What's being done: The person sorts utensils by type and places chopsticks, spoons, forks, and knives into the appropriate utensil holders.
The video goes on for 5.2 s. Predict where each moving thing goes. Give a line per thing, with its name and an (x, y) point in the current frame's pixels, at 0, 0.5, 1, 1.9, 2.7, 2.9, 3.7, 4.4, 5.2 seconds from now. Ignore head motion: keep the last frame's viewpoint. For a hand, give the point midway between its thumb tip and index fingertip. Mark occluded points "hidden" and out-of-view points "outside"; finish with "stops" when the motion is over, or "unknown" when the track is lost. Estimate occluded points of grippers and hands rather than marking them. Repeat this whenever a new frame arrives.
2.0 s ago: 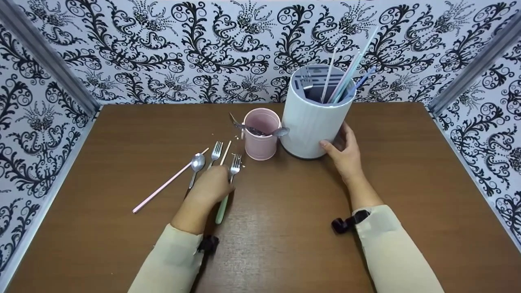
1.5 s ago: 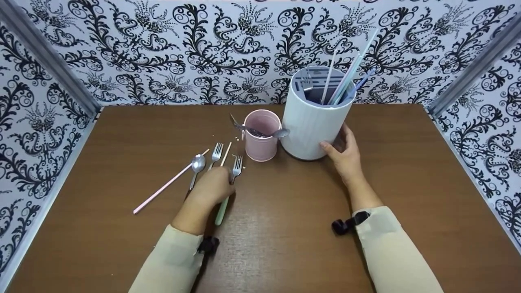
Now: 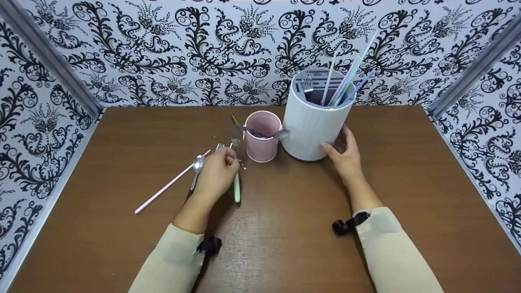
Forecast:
green-handled fork: (236, 171) (239, 144) (261, 119) (297, 78) (304, 84) (305, 86) (327, 83) stops
left hand: (237, 162) (240, 141) (262, 114) (301, 83) (306, 90) (307, 93) (308, 96) (303, 106) (270, 135)

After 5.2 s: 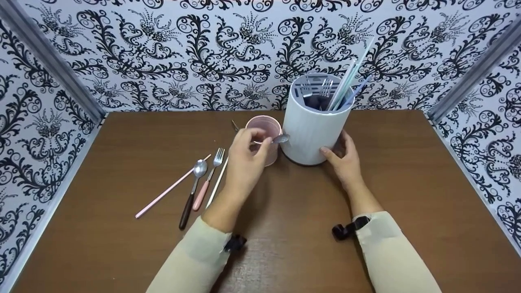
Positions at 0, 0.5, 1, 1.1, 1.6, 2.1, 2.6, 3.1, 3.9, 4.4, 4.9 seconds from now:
cream chopstick: (218, 181) (218, 181) (218, 181) (218, 181) (218, 181) (220, 174) (220, 177) (220, 181) (226, 179) (233, 174) (231, 151)
left hand: (270, 139) (253, 152) (232, 148) (231, 151) (228, 164) (220, 179) (216, 181) (218, 186) (229, 183) (235, 174) (235, 156)

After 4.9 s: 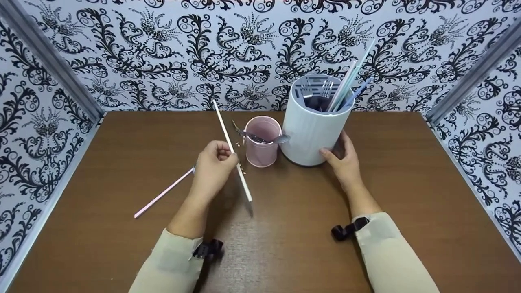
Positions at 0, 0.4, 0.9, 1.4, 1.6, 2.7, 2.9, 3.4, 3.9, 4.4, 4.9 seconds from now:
cream chopstick: (232, 151) (243, 132) (263, 106) (278, 77) (284, 71) (330, 79) (334, 78) (341, 87) stops
left hand: (235, 156) (246, 141) (268, 114) (290, 88) (297, 81) (329, 91) (332, 92) (336, 93) (336, 95) (337, 104) (327, 113)

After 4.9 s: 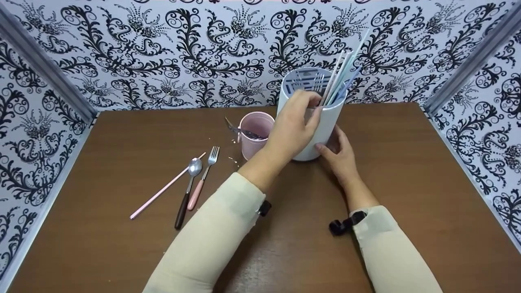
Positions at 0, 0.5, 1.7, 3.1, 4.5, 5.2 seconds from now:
left hand: (322, 107) (299, 127) (253, 155) (212, 170) (208, 181) (210, 184)

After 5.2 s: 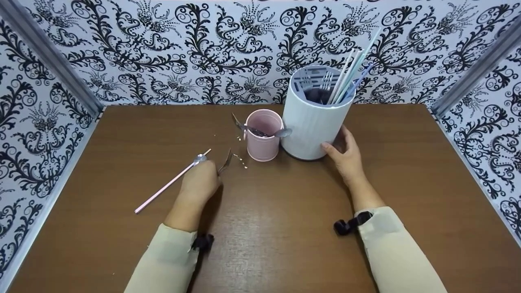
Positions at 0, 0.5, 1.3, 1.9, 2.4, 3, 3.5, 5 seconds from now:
pink-handled fork: (220, 172) (220, 169) (219, 159) (232, 117) (263, 83) (291, 64) (307, 82) hidden
left hand: (215, 181) (217, 178) (220, 159) (234, 116) (266, 86) (299, 69) (309, 84) (312, 94)

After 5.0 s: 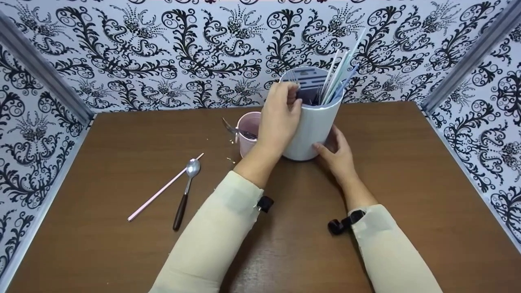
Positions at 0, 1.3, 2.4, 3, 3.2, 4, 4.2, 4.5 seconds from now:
left hand: (300, 96) (266, 137) (233, 148) (200, 148) (194, 155) (191, 183) (190, 189) (189, 193)

